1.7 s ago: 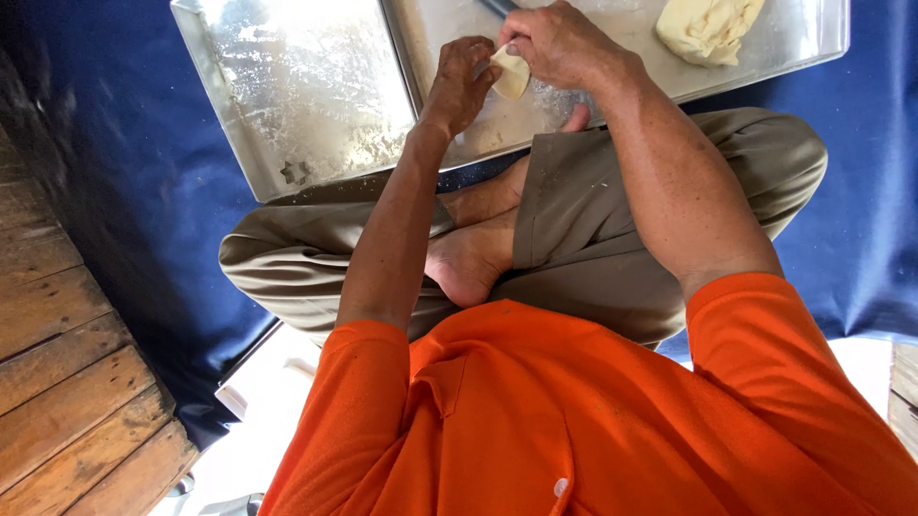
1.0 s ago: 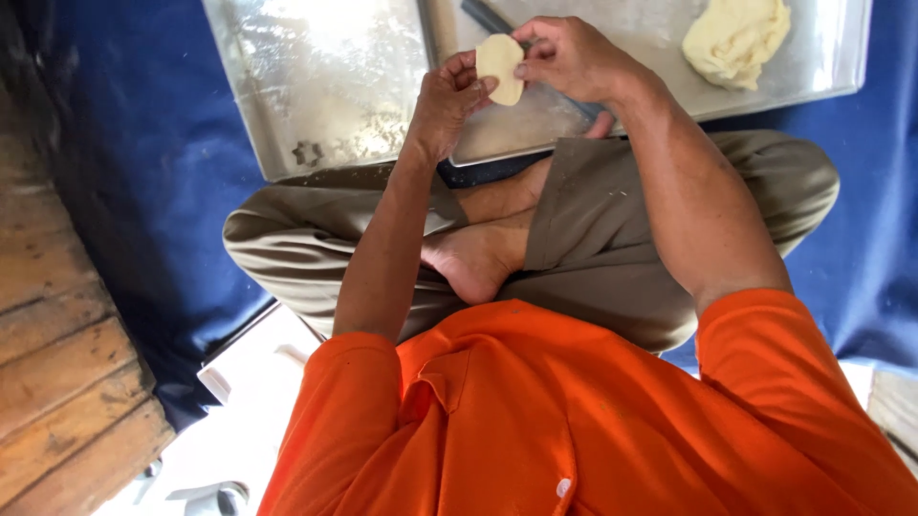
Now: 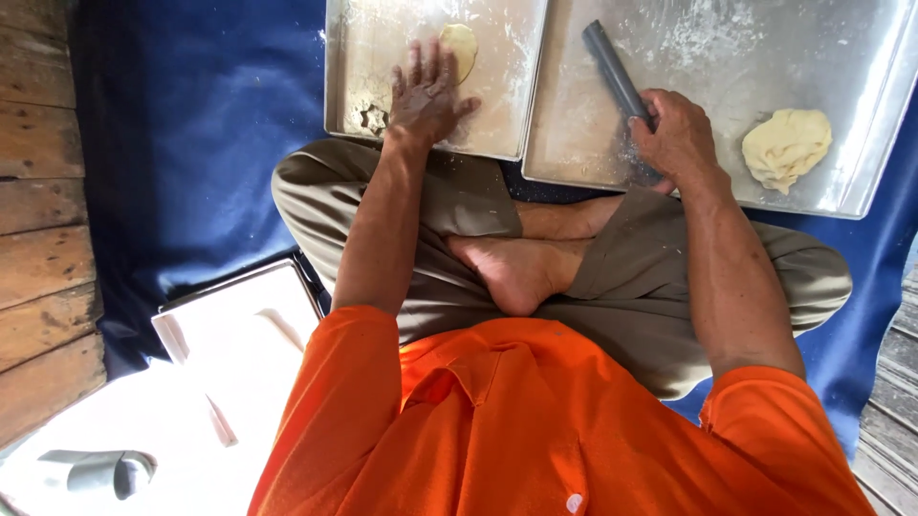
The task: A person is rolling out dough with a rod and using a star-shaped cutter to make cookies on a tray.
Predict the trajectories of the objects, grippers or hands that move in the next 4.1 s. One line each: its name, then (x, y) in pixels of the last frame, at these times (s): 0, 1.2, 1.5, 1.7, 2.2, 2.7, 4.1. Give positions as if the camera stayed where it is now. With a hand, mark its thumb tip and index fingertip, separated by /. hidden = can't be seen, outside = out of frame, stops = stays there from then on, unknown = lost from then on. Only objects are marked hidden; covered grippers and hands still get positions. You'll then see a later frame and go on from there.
gray rolling rod: (631, 103) (434, 86) (441, 77) (447, 60) (450, 44) (455, 49) (661, 68)
metal star-shaped cutter: (373, 118) hidden hidden hidden hidden hidden (427, 77)
left hand: (475, 100)/(447, 48) (410, 64)/(423, 42) (422, 70)/(427, 67) (421, 62)/(428, 60) (429, 33)/(421, 11) (428, 47)/(424, 26) (420, 76)/(419, 78)
right hand: (640, 125)/(642, 101) (484, 100)/(480, 81) (489, 104)/(487, 83) (494, 76)/(488, 71) (515, 54)/(474, 1) (507, 70)/(494, 33) (677, 118)/(692, 102)

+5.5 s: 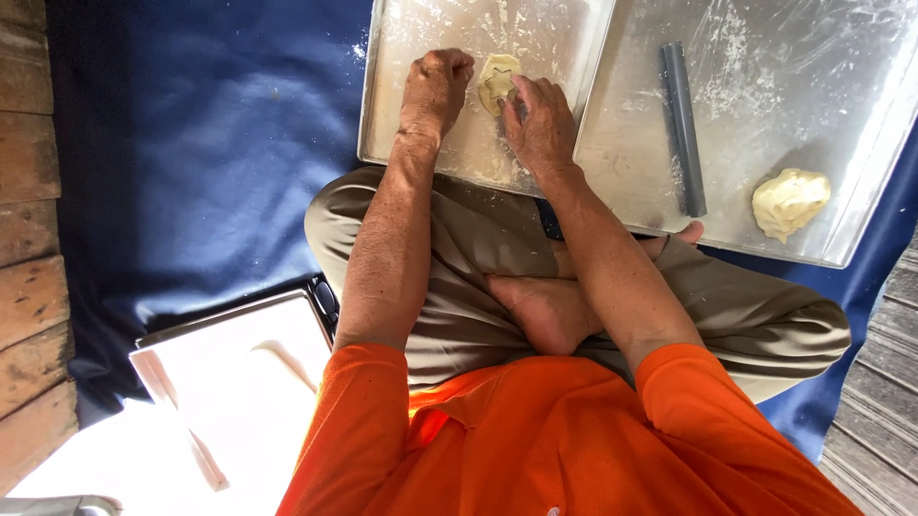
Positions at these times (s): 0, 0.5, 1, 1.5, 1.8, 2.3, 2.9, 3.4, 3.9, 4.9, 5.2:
metal star-shaped cutter: (502, 86) (499, 88) (500, 86) (490, 106) (492, 86) (488, 92) (489, 86) (486, 88) (493, 84) stops
small piece of dough: (498, 83) (498, 83) (498, 83) (498, 83) (498, 83) (498, 83) (498, 83) (496, 87) (502, 89) (500, 99) (494, 103)
left hand: (465, 70)/(471, 63) (483, 79)/(475, 83) (487, 77)/(470, 85) (475, 97)/(464, 94) (483, 94)/(491, 57) (484, 104)/(495, 79) (485, 100)/(495, 76) (488, 96)/(492, 74) (485, 100)/(487, 61) (490, 75)/(498, 74) (471, 76)/(474, 93)
right hand: (508, 102)/(514, 79) (522, 80)/(525, 80) (517, 76)/(531, 83) (507, 97)/(522, 98) (525, 109)/(522, 87) (517, 110)/(506, 80) (525, 106)/(522, 84) (508, 79)/(513, 67) (517, 69)/(512, 65) (510, 76)/(516, 76) (508, 78)/(516, 78)

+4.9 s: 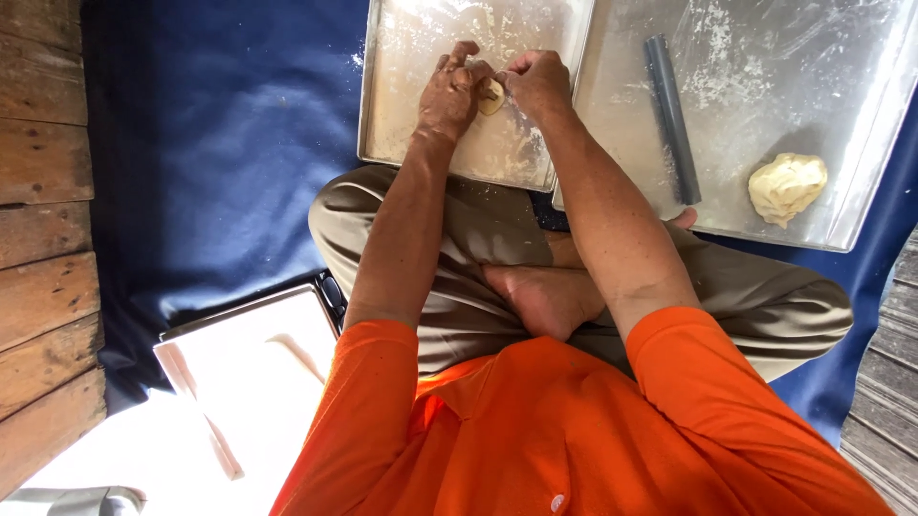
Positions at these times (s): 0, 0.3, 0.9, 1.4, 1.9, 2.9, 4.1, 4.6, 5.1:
small piece of dough: (491, 97) (485, 100) (496, 157) stops
star-shaped dough cookie: hidden (486, 86) (488, 88) (487, 102) (490, 90) (491, 85) (487, 88) (504, 79) (484, 88)
left hand: (483, 79)/(491, 77) (465, 80)/(468, 96) (477, 129)/(467, 139) (476, 104)/(459, 106) (465, 112)/(463, 76) (466, 106)/(459, 72) (462, 106)/(455, 72) (450, 83)/(456, 64) (470, 69)/(469, 67)
right hand: (503, 79)/(508, 78) (501, 80)/(509, 81) (501, 79)/(510, 82) (501, 88)/(507, 85) (489, 105)/(491, 73) (495, 95)/(491, 74) (487, 92)/(486, 73) (501, 96)/(502, 68) (499, 97)/(500, 63)

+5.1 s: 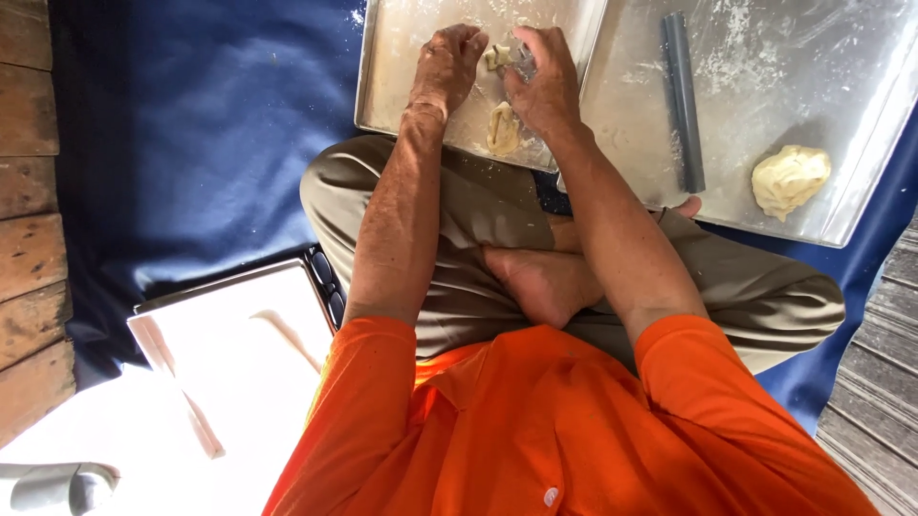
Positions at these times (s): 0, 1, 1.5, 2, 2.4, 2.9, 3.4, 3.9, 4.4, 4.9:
metal star-shaped cutter: (495, 57) (443, 114) stops
star-shaped dough cookie: (495, 59) (501, 60) outside outside outside outside outside stops
left hand: (480, 38)/(479, 36) (454, 25)/(454, 8) (472, 24)/(472, 5) (481, 22)/(479, 3) (488, 26)/(488, 3) (488, 28)/(486, 5) (479, 32)/(476, 15) (465, 78)/(464, 61) (443, 115)/(438, 97) (447, 137)/(439, 112)
right hand: (509, 69)/(514, 32) (500, 62)/(503, 57) (638, 10)/outside outside outside outside outside (719, 193)/(732, 177) (726, 229)/(756, 225) (725, 239)/(746, 231)

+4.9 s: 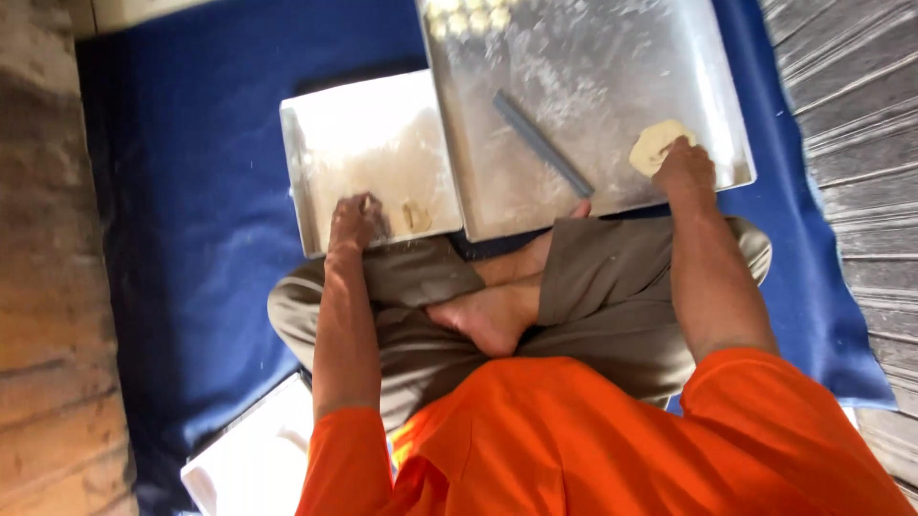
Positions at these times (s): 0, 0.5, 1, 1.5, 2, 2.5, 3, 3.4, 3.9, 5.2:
small piece of dough: (416, 216) (416, 216) (405, 202) (387, 176) (429, 174) (474, 172) (524, 169) (469, 178) (473, 173) (469, 182)
left hand: (382, 204)/(374, 193) (365, 197)/(360, 187) (402, 207)/(404, 200) (402, 171)/(405, 166) (625, 173)/(633, 131) (622, 155)/(628, 149) (524, 135)/(522, 123) (461, 155)/(452, 132) (465, 174)/(464, 166) (456, 162)/(472, 168)
right hand: (663, 168)/(679, 152) (653, 161)/(668, 156) (662, 151)/(651, 149) (651, 151)/(659, 145) (644, 139)/(647, 141) (646, 136)/(646, 132) (565, 126)/(564, 112) (483, 181)/(475, 161) (489, 156)/(483, 155) (481, 175)/(485, 148)

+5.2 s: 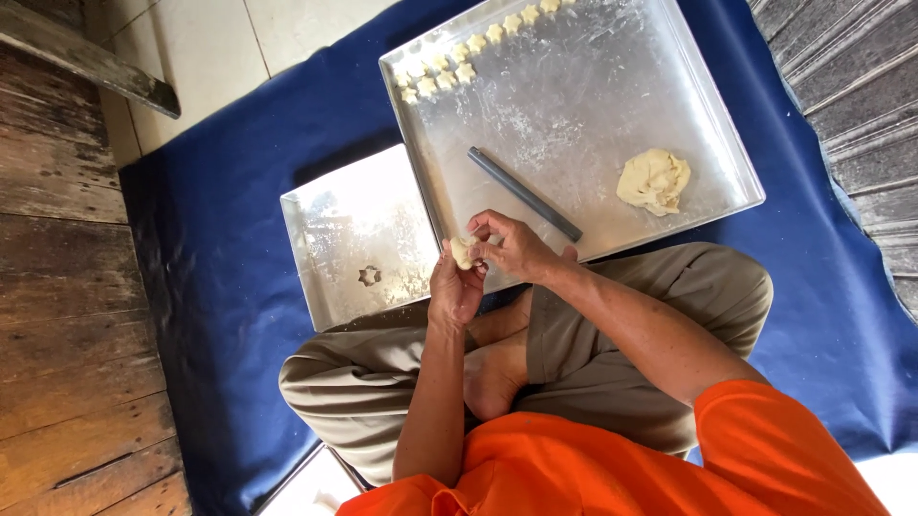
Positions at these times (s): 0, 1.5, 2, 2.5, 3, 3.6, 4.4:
small piece of dough: (463, 252) (476, 237) (477, 242) (475, 236) (473, 231) (467, 236) (478, 230)
left hand: (443, 239)/(460, 241) (460, 235)/(459, 237) stops
right hand: (465, 251)/(468, 223) (484, 231)/(480, 220) (484, 236)/(471, 224) (474, 251)/(473, 226) (481, 235)/(476, 227) (483, 228)/(479, 224) (481, 219)/(483, 206)

